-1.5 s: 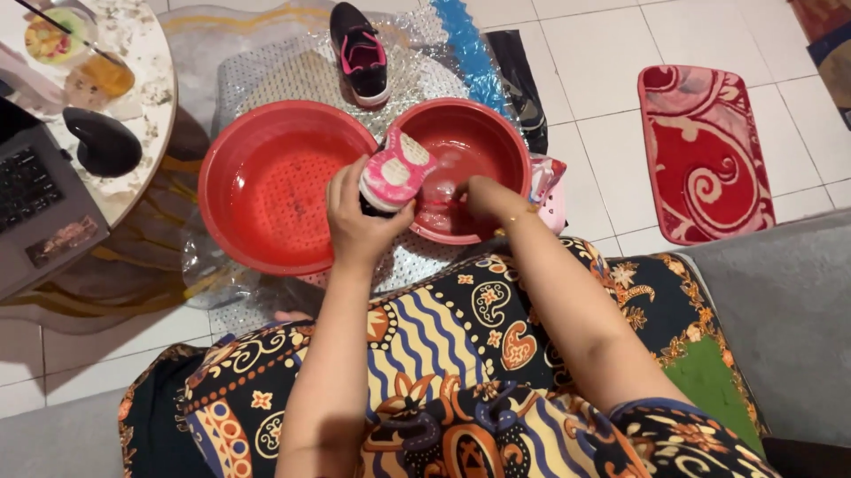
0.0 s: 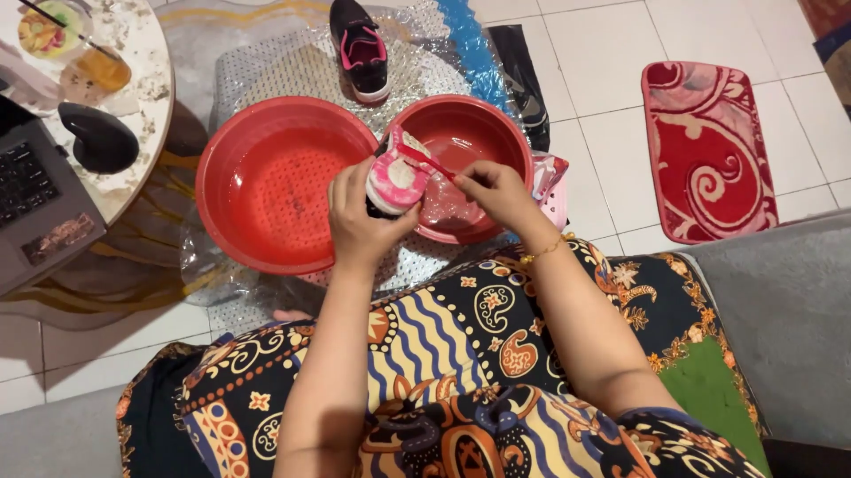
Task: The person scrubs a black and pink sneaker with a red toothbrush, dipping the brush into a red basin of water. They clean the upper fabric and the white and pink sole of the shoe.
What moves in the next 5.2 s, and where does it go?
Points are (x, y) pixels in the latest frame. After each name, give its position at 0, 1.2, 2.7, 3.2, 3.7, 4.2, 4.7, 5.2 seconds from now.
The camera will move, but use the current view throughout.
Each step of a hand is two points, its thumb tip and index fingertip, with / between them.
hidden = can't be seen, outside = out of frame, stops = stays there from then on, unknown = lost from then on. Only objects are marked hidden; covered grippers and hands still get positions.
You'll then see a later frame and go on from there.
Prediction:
red toothbrush: (431, 165) (434, 165) (451, 183) (449, 172) (434, 171) (420, 177) (417, 175) (432, 162)
right hand: (455, 180)/(454, 182) (459, 180)/(455, 182) (475, 193)/(471, 194) (474, 188)/(471, 192) (460, 190)/(453, 193) (443, 195)/(439, 197) (441, 195)/(438, 196) (449, 181)/(446, 185)

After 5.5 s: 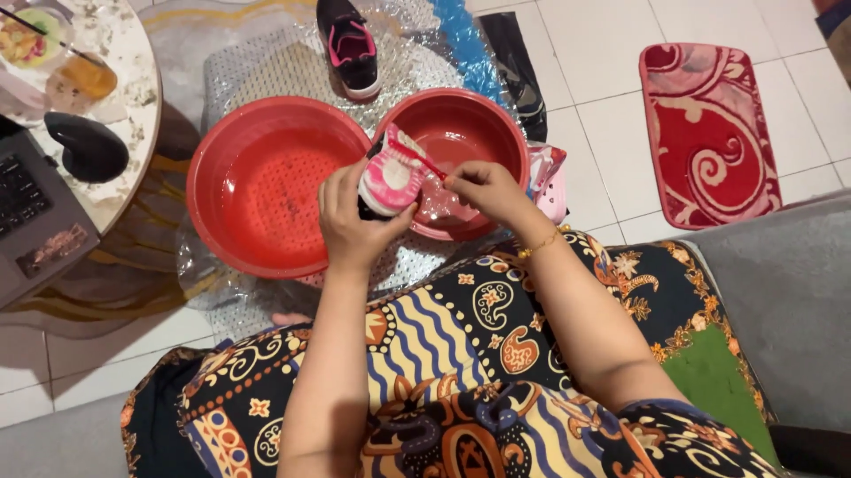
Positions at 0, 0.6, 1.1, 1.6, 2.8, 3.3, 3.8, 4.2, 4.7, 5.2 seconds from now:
red toothbrush: (424, 161) (433, 165) (429, 172) (423, 185) (432, 180) (435, 160) (413, 167) (420, 161) (409, 181) (422, 178)
right hand: (445, 181)/(443, 186) (455, 185)/(452, 192) (453, 193)/(448, 197) (446, 205)/(444, 210) (457, 201)/(455, 205) (458, 179)/(456, 188) (435, 192)/(432, 195) (440, 181)/(438, 189) (436, 203)/(432, 200) (450, 198)/(444, 200)

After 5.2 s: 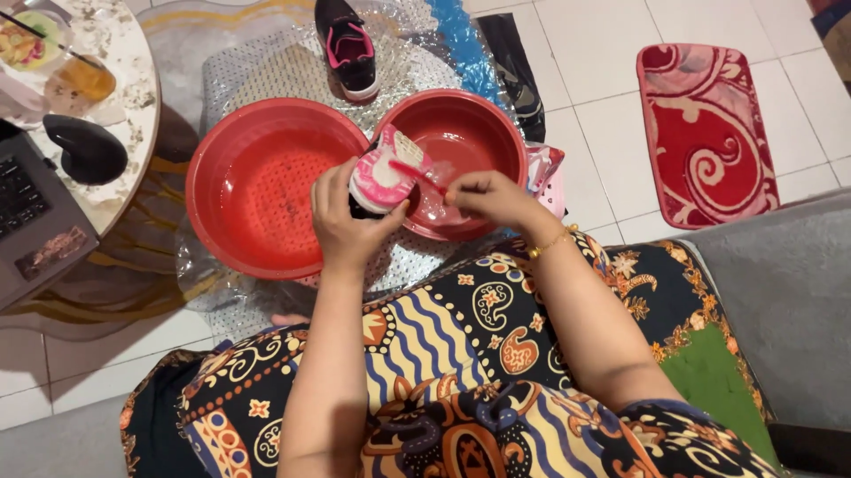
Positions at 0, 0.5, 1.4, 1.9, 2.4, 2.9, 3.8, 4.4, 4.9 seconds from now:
red toothbrush: (422, 178) (437, 172) (439, 178) (445, 178) (446, 168) (429, 179) (420, 160) (406, 170) (415, 177)
right hand: (449, 197)/(443, 200) (463, 191)/(459, 198) (464, 198)/(461, 206) (469, 200)/(465, 206) (473, 189)/(469, 198) (457, 202)/(453, 206) (440, 183)/(439, 192) (428, 193)/(426, 200) (439, 198)/(438, 204)

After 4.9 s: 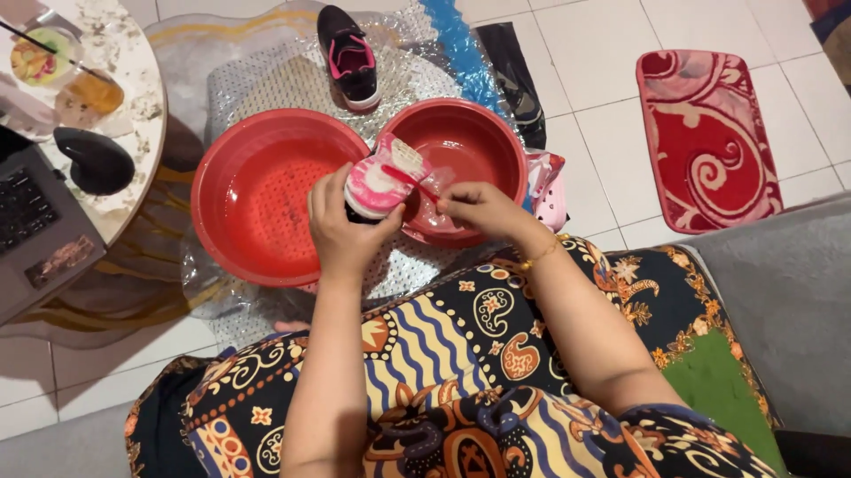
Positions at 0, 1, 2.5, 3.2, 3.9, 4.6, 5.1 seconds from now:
red toothbrush: (415, 185) (446, 177) (423, 195) (427, 157) (418, 174) (437, 151) (421, 150)
left hand: (402, 205)/(350, 168) (402, 220)/(359, 184) stops
right hand: (439, 205)/(437, 211) (471, 200)/(456, 181) (448, 213)/(440, 201) (451, 182)/(447, 172) (440, 194)/(435, 183) (452, 168)/(447, 160) (440, 176)/(435, 165)

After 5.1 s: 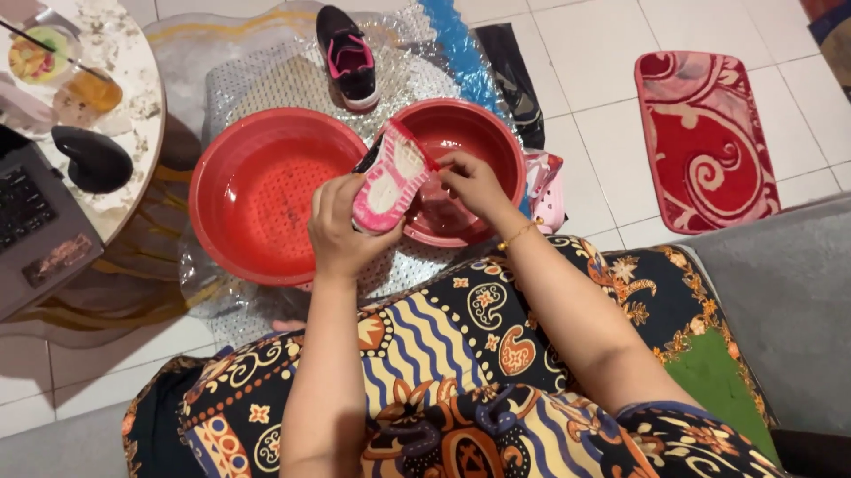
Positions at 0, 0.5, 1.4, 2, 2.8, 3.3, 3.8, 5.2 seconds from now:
black and pink sneaker: (391, 177) (382, 173) (375, 171) (372, 169) (373, 172) (374, 171) (376, 170) (386, 173)
red toothbrush: (419, 147) (430, 154) (469, 166) (443, 160) (449, 182) (442, 165) (438, 163) (432, 153)
left hand: (402, 216)/(363, 181) (396, 210)/(350, 177) (388, 206)/(339, 172) (386, 203)/(337, 172) (385, 205)/(335, 172) (386, 205)/(337, 173) (388, 206)/(340, 172) (399, 213)/(355, 175)
right hand: (438, 174)/(433, 163) (454, 178)/(449, 169) (497, 189)/(487, 179) (477, 188)/(463, 175) (448, 197)/(446, 182) (474, 184)/(463, 177) (469, 188)/(455, 177) (456, 176)/(448, 167)

